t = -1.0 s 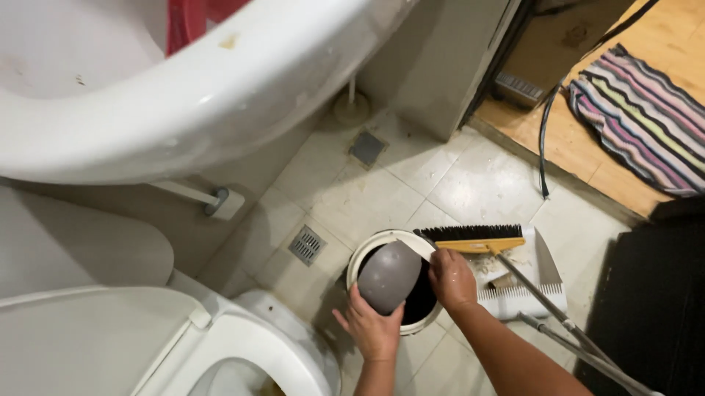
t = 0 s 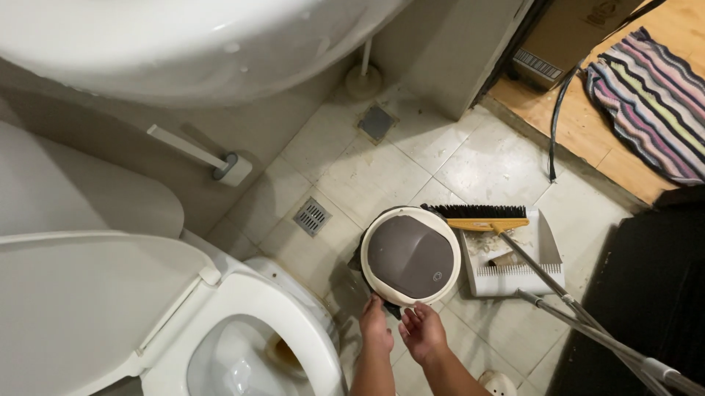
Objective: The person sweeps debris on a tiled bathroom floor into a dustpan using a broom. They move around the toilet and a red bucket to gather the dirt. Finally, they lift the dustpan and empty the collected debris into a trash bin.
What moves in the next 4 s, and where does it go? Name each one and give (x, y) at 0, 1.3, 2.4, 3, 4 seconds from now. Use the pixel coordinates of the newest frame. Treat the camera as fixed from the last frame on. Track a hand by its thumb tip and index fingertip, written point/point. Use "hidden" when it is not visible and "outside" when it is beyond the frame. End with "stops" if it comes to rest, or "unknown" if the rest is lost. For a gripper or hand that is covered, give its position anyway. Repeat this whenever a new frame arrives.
round white trash bin with gray swing lid: (410, 256) (441, 244) (445, 246) (433, 269) (424, 305)
left hand: (374, 296)/(373, 294) (390, 263)/(390, 255) (394, 279)/(391, 263) (375, 261)/(377, 261) (398, 244)/(395, 244)
right hand: (418, 303)/(414, 304) (386, 258)/(385, 245) (392, 262)/(388, 247) (441, 203)/(450, 218) (399, 234)/(409, 241)

